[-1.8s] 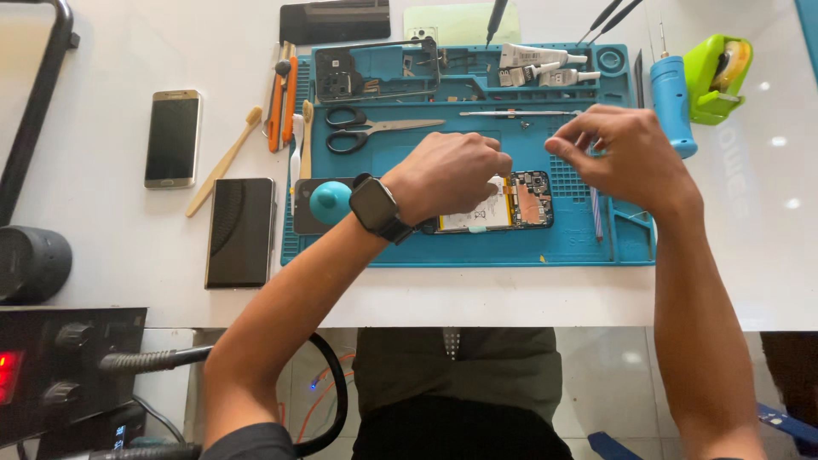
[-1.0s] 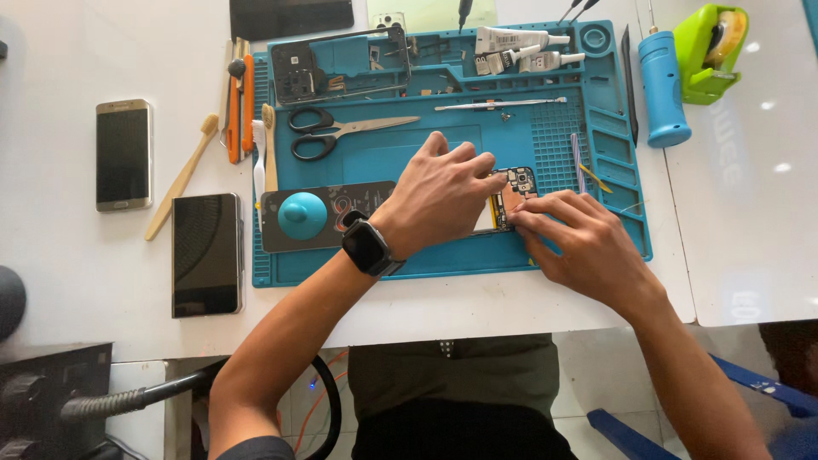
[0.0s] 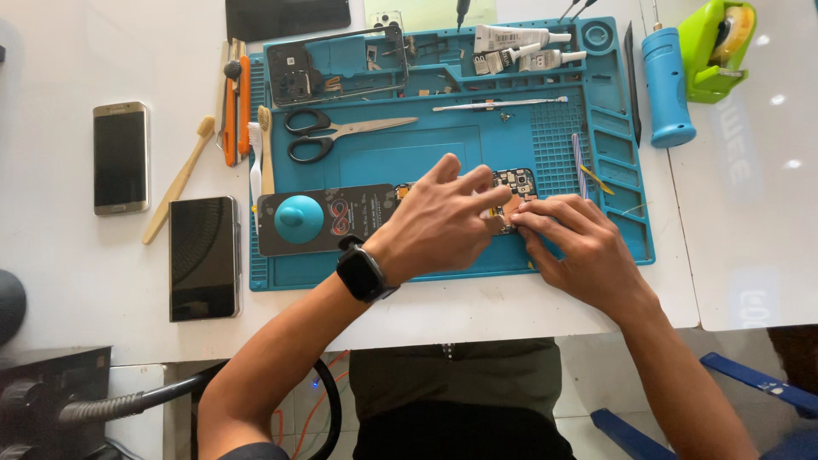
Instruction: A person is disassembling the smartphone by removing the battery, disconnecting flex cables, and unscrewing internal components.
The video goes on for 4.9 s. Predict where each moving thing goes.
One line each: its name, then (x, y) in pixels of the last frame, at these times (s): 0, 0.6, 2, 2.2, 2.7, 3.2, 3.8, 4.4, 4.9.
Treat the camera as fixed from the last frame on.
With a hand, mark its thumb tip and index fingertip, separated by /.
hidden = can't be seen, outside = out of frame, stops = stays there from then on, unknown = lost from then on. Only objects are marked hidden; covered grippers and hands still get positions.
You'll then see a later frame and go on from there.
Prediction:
thin metal pry tool: (500, 103) (500, 103) (413, 124) (394, 142) (384, 156) (398, 162) stops
left hand: (485, 226)/(493, 229) (458, 157)/(483, 142) (488, 86)/(488, 78) (478, 126)/(473, 126) (456, 147)/(458, 147) (460, 167)/(461, 169) (465, 167)/(458, 174) (458, 178)/(458, 183) (457, 184)/(461, 183)
right hand: (521, 231)/(513, 223) (545, 189)/(541, 166) (508, 241)/(488, 167) (503, 239)/(489, 171) (508, 247)/(495, 172) (503, 251)/(490, 169) (505, 247)/(497, 172) stops

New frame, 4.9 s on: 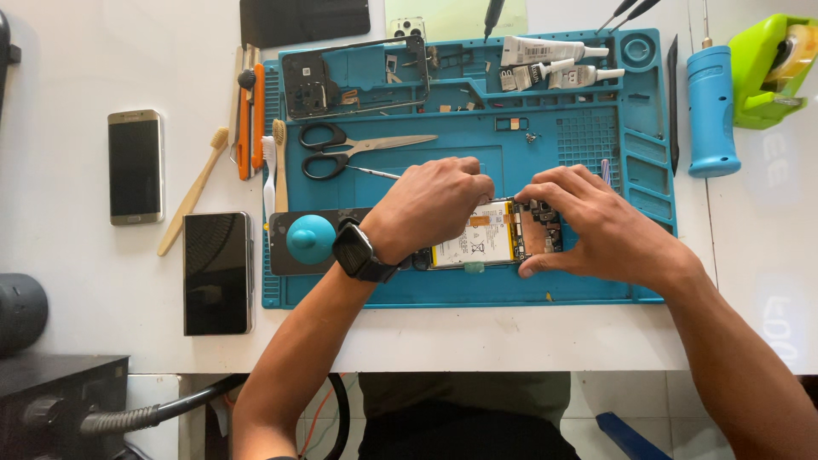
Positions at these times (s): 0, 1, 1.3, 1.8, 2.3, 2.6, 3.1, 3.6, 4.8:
thin metal pry tool: (417, 183) (416, 186) (415, 186) (425, 187) (427, 185) (426, 187) (424, 184) (422, 186) (222, 252)
left hand: (477, 208)/(481, 207) (473, 205)/(479, 203) (475, 215)/(478, 206) (470, 198)/(480, 199) (478, 199)/(482, 203) (478, 204)/(486, 199) (483, 202)/(483, 204) (477, 196)/(481, 200) (349, 287)/(332, 203)

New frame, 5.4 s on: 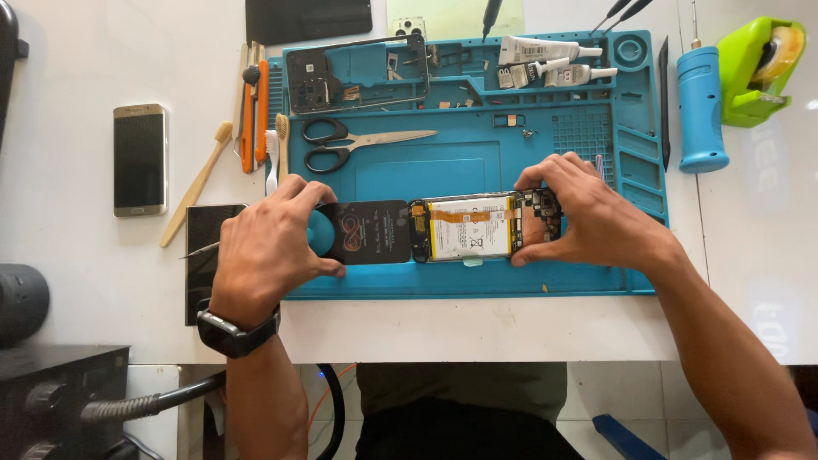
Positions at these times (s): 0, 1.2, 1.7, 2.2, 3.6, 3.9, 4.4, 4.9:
thin metal pry tool: (235, 240) (240, 239) (243, 219) (394, 179) (421, 170) (422, 168) stops
left hand: (347, 278)/(327, 207) (351, 282)/(326, 205) (369, 245)/(314, 169) (462, 180)/(460, 158) (484, 176)/(473, 199) (481, 175)/(473, 200) (479, 174)/(471, 199) (484, 186)/(484, 191)
right hand: (522, 264)/(521, 192) (519, 262)/(499, 192) (517, 259)/(496, 193) (516, 261)/(494, 194) (517, 261)/(498, 193) (517, 260)/(500, 193) (516, 261)/(501, 193) (516, 266)/(521, 209)

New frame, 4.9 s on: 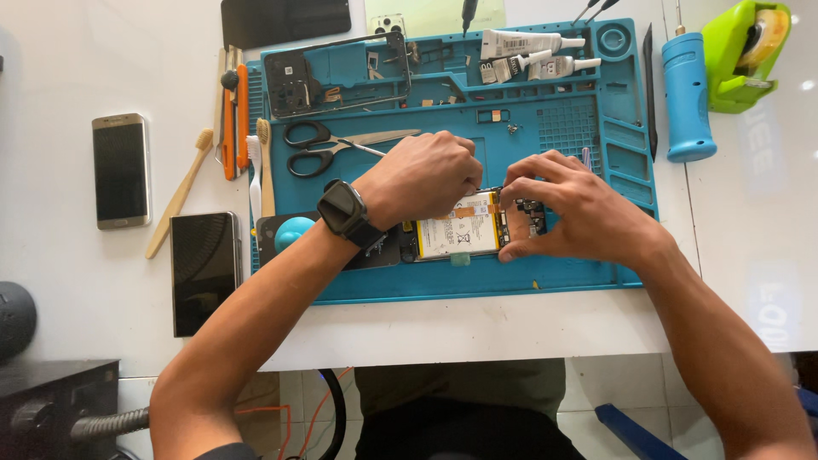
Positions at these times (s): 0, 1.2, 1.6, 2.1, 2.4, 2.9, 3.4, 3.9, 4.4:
thin metal pry tool: (406, 162) (408, 163) (408, 164) (409, 163) (412, 163) (413, 161) (411, 162) (402, 160) (372, 159)
left hand: (468, 184)/(469, 188) (470, 185)/(467, 191) (468, 190)/(464, 192) (469, 190)/(465, 196) (469, 190)/(465, 193) (469, 187)/(470, 188) (466, 190)/(466, 190) (463, 182)/(464, 185) (446, 221)/(445, 175)
right hand: (504, 264)/(507, 206) (508, 260)/(504, 208) (505, 262)/(505, 208) (505, 262)/(503, 208) (506, 261)/(503, 207) (506, 261)/(505, 209) (507, 261)/(504, 211) (505, 264)/(499, 194) (507, 266)/(498, 190)

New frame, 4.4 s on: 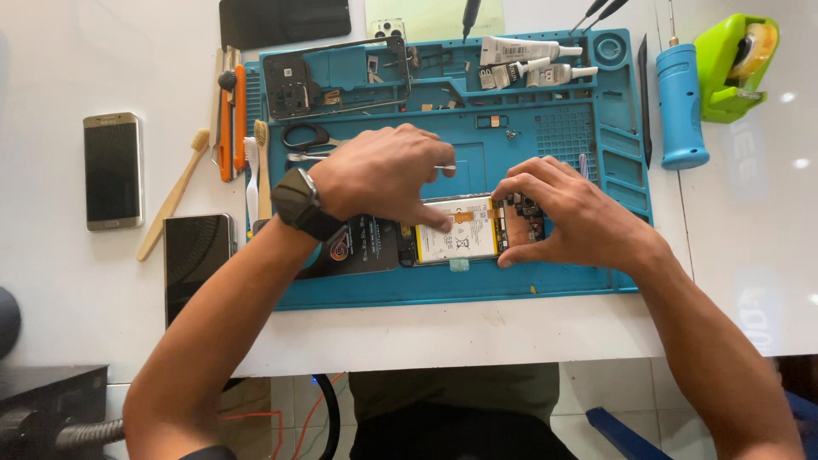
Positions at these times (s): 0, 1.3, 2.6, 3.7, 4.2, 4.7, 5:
thin metal pry tool: (373, 162) (334, 190) (332, 190) (400, 173) (406, 173) stops
left hand: (447, 225)/(446, 179) (386, 267)/(411, 180) (385, 266)/(409, 179) (459, 186)/(462, 188) stops

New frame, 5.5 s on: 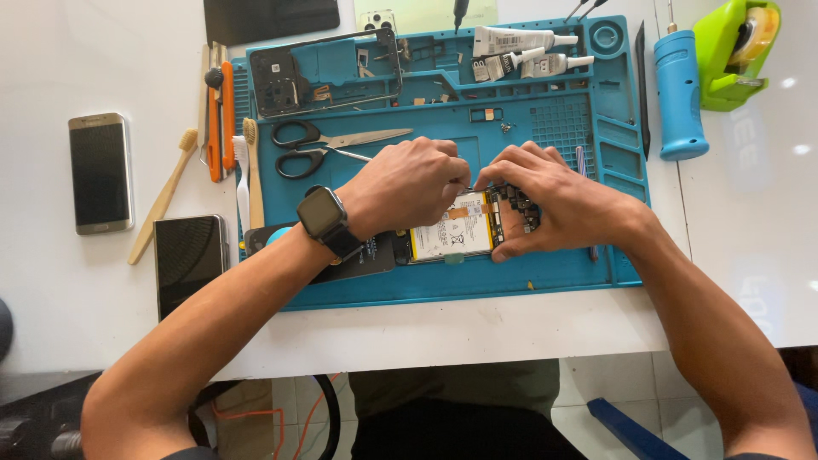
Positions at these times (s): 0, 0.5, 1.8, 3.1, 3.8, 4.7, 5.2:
right hand: (496, 270)/(479, 189) (495, 269)/(478, 186) (503, 262)/(498, 211) stops

